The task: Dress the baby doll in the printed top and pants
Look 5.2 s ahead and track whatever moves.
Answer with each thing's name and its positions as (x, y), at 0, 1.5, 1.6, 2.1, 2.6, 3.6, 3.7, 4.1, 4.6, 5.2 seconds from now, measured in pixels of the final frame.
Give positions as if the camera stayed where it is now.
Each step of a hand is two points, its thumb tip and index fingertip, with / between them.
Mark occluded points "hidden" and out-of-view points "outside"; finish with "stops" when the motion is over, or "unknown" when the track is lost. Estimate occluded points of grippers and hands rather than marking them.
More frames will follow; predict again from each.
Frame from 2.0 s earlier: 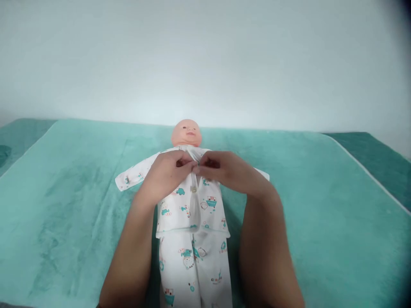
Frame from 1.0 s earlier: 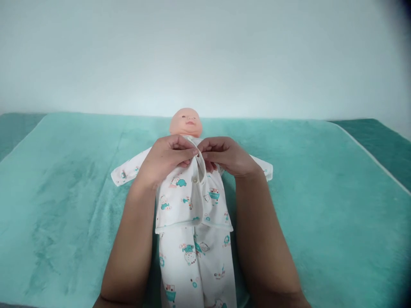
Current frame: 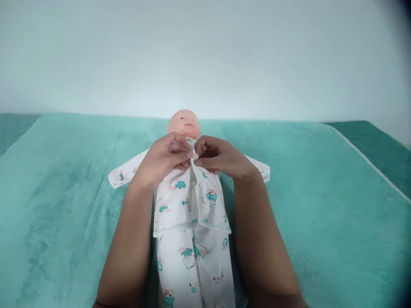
left hand: (197, 153)/(189, 150) (187, 182)/(183, 181) (190, 184)/(185, 181) (200, 184)/(196, 181) (198, 184)/(193, 180) (197, 184)/(195, 181) (198, 185)/(196, 180) (194, 190)/(198, 182) (189, 188)/(192, 181) (191, 186)/(198, 181)
right hand: (193, 164)/(200, 156) (196, 193)/(210, 200) (202, 186)/(213, 195) (203, 186)/(206, 193) (203, 184)/(205, 192) (197, 193)/(200, 186) (194, 197)/(200, 186) (192, 196)/(200, 186) (191, 199)/(200, 189) (204, 183)/(204, 185)

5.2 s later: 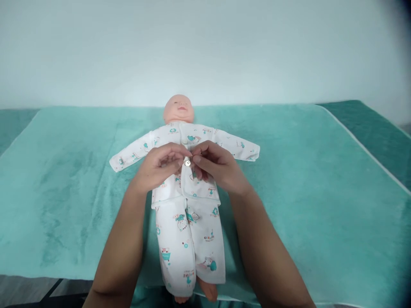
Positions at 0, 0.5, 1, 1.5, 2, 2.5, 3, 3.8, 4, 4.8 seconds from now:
left hand: (183, 160)/(190, 156) (184, 158)/(182, 168) (175, 147)/(174, 160) (162, 138)/(157, 150) (161, 141)/(157, 149) (159, 139)/(151, 157) (159, 138)/(150, 156) (159, 138)/(163, 137) (156, 138)/(164, 135) (147, 150)/(158, 136)
right hand: (194, 155)/(195, 159) (193, 152)/(188, 138) (190, 157)/(185, 141) (189, 157)/(186, 132) (187, 159)/(185, 132) (203, 155)/(200, 157) (175, 193)/(173, 200) (190, 176)/(187, 180) (206, 146)/(202, 145) (208, 147)/(208, 145)

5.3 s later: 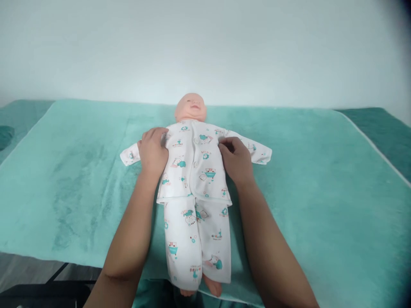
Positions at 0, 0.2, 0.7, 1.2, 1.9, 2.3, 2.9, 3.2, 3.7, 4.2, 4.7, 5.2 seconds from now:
left hand: (157, 148)/(169, 133) (155, 151)/(166, 133) (134, 148)/(142, 139) (131, 150)/(138, 141) (133, 151)/(139, 140) (137, 154)/(142, 136) (150, 142)/(147, 140) (153, 145)/(146, 142) (154, 146)/(144, 145) (154, 147)/(142, 144) (159, 145)/(153, 136) (155, 146)/(159, 140)
right hand: (220, 146)/(219, 145) (222, 146)/(220, 144) (255, 146)/(263, 146) (268, 142)/(269, 139) (260, 140)/(265, 136) (259, 142)/(268, 133) (238, 137)/(234, 138) (243, 137)/(236, 142) (243, 136)/(236, 144) (242, 136)/(236, 143) (220, 141)/(217, 128) (198, 130)/(194, 127)

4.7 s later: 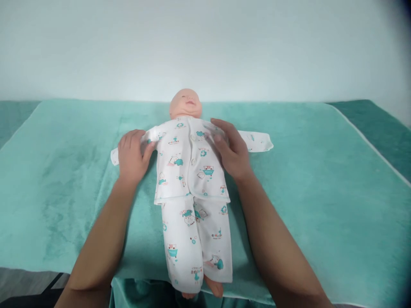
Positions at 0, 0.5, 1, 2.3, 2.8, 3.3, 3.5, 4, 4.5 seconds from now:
white printed baby top: (190, 159) (190, 158) (190, 158) (187, 156) (187, 156) (187, 156) (187, 156) (187, 154) (190, 138)
baby doll: (191, 186) (191, 186) (191, 186) (191, 186) (191, 186) (191, 186) (191, 186) (189, 188) (192, 170)
left hand: (154, 143)/(147, 133) (150, 144)/(153, 138) (148, 144)/(153, 139) (146, 217)/(150, 209) (147, 215)/(152, 208) (149, 214)/(153, 209) (150, 210)/(152, 204) (169, 176)/(169, 161) (168, 154)/(167, 145)
right hand: (217, 136)/(213, 123) (193, 125)/(189, 122) (196, 131)/(194, 120) (195, 282)/(191, 278) outside (236, 164)/(232, 163) (227, 166)/(221, 166) (219, 170)/(211, 160) (221, 174)/(216, 153)

